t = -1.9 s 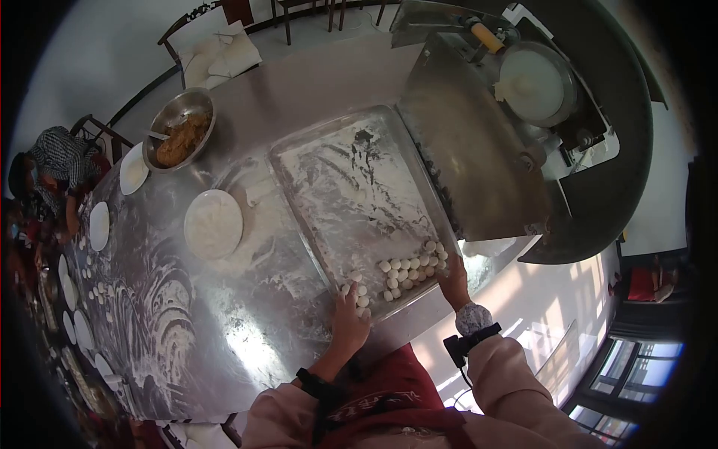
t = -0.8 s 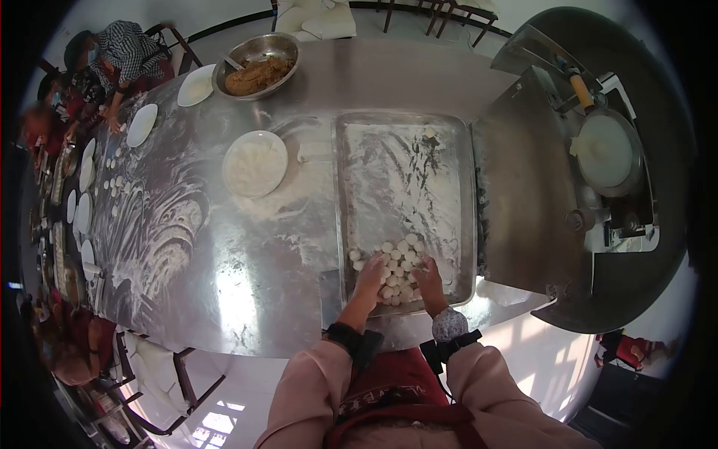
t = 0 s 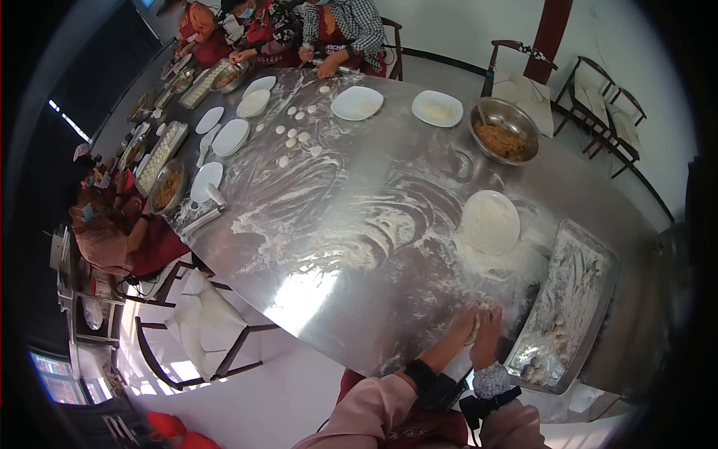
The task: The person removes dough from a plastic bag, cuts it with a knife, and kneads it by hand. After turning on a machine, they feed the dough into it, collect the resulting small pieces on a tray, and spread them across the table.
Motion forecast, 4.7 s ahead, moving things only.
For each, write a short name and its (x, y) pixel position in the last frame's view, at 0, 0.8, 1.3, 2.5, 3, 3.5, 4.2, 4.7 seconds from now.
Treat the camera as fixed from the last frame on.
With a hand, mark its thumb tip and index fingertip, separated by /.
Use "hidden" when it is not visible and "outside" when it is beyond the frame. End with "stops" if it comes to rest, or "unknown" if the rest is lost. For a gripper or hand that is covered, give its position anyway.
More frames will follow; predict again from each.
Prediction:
handful of small dough pieces: (476, 326) (280, 240) (316, 217) (324, 212) stops
small dough piece: hidden hidden hidden (353, 202) (353, 202) (353, 202) (353, 202) (328, 196)
left hand: (476, 310)/(481, 310) (269, 253)/(260, 235) (327, 217)/(319, 198) (305, 211)/(307, 199) (317, 197)/(320, 177) (327, 210)/(334, 198) (332, 188)/(336, 170) (327, 203)/(331, 182)
right hand: (481, 312)/(484, 304) (313, 281)/(313, 257) (374, 228)/(377, 206) (397, 234)/(405, 218) stops

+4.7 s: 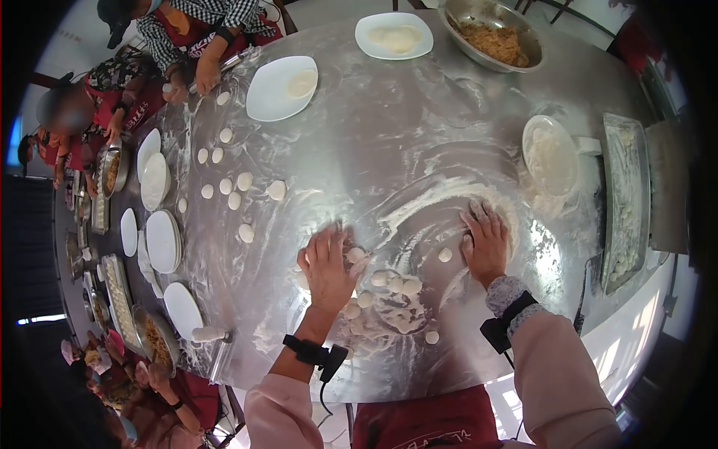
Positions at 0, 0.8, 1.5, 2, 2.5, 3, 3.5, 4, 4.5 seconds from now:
small dough piece: (356, 256) (291, 244) stops
left hand: (356, 261)/(342, 232) (377, 288)/(377, 270) (358, 233)/(352, 202) (357, 285)/(355, 270) (357, 238)/(359, 211) (343, 305)/(349, 290) (356, 255)/(345, 228) (361, 325)/(350, 310) (359, 298)/(346, 277)

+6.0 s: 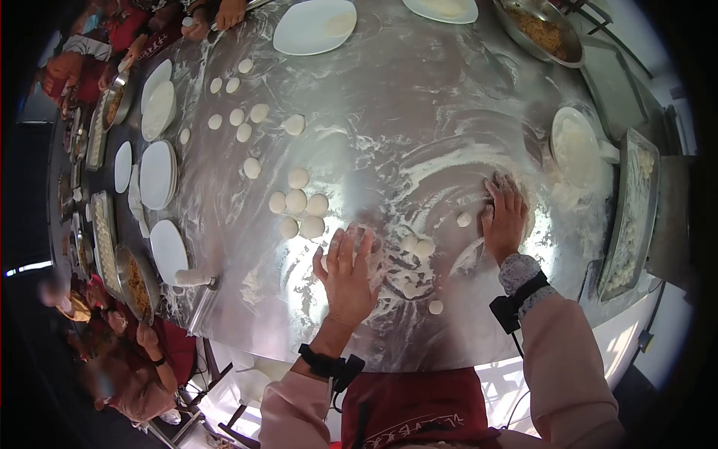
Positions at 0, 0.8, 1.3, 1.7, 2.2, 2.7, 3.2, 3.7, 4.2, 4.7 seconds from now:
small dough piece: (424, 248) (424, 248) (424, 248) (424, 246) (399, 234) (372, 222) (372, 222) (372, 222) hidden hidden
small dough piece: (409, 242) (387, 231) (369, 227) (354, 224) (354, 224) (354, 224) (354, 224) (354, 224) hidden hidden
left hand: (377, 279)/(368, 236) (398, 243)/(392, 227) (410, 203)/(415, 170) (422, 256)/(428, 240) (444, 234)/(452, 199) (467, 232)/(473, 214) (462, 233)/(473, 196) (497, 184)/(505, 150) (570, 173)/(575, 151) (653, 183)/(657, 174)
right hand: (491, 209)/(491, 183) (490, 210)/(491, 182) (489, 213)/(490, 187) (489, 208)/(490, 181) (491, 211)/(491, 184) (489, 209)/(491, 182) (485, 213)/(491, 183) (492, 214)/(501, 184) (623, 274)/(624, 266) (623, 293)/(624, 296)

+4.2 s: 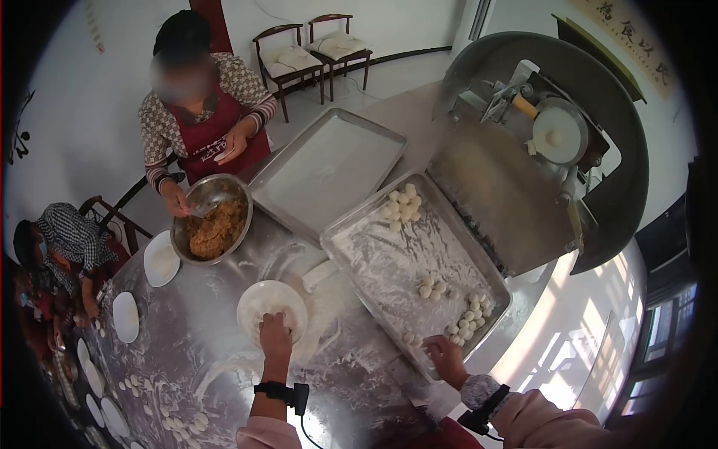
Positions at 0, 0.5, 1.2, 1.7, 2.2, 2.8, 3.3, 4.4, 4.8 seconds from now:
left hand: (287, 332)/(280, 312) (422, 218)/(421, 202) (401, 365)/(401, 357) (401, 412)/(401, 405) (410, 444)/(406, 435) outside/(405, 441) (401, 448)/(398, 439) outside outside
right hand: (430, 350)/(427, 342) (489, 328)/(494, 328) (412, 291)/(400, 275) (422, 316)/(405, 299) (430, 314)/(420, 291) (446, 303)/(441, 285) (433, 310)/(424, 297) (510, 322)/(504, 311) (576, 269)/(571, 262)

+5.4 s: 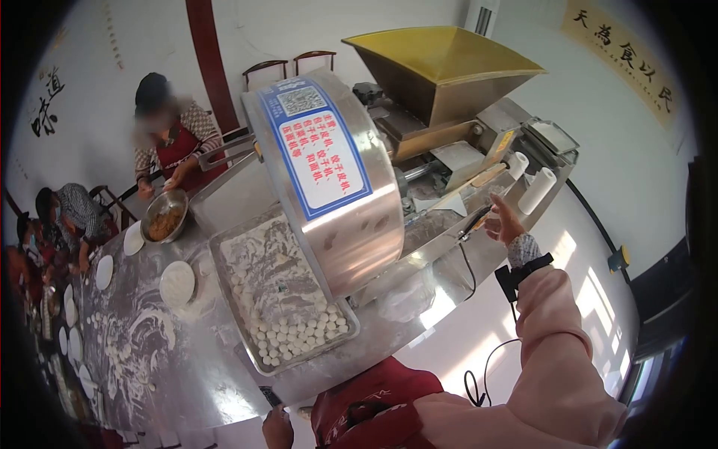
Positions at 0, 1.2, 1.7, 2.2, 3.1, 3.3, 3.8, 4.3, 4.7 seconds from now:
small dough ball: hidden hidden hidden hidden hidden (289, 310) (252, 309) (249, 310) hidden
left hand: (285, 412)/(283, 405) (297, 431)/(295, 423) (303, 431)/(301, 424) (306, 431)/(304, 424) (292, 321)/(292, 309) (288, 316)/(286, 307) (257, 316)/(247, 303) (248, 307)/(250, 300) (177, 288)/(175, 282)
right hand: (493, 196)/(490, 210) (491, 194)/(488, 202) (490, 193)/(489, 202) (488, 194)/(488, 203) (492, 195)/(492, 206) (495, 196)/(494, 207) (489, 195)/(489, 206) (496, 199)/(493, 208) (510, 203)/(507, 208)

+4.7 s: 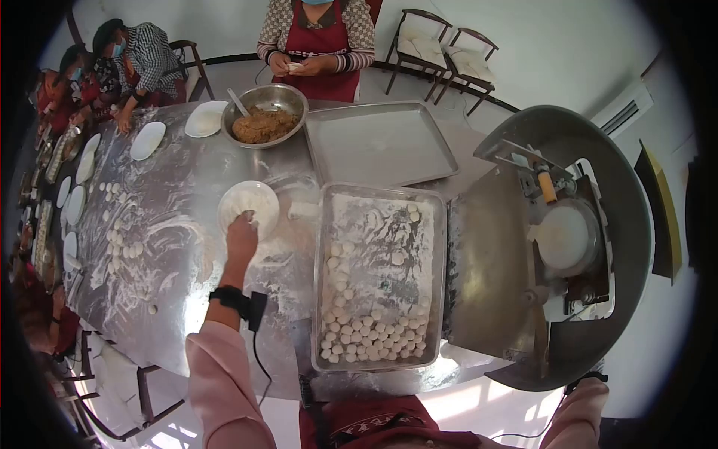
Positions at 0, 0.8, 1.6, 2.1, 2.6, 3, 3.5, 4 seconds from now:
left hand: (253, 222)/(253, 212) (353, 195)/(355, 187) (312, 343)/(312, 333) (291, 369)/(283, 359) (287, 366)/(284, 351) stops

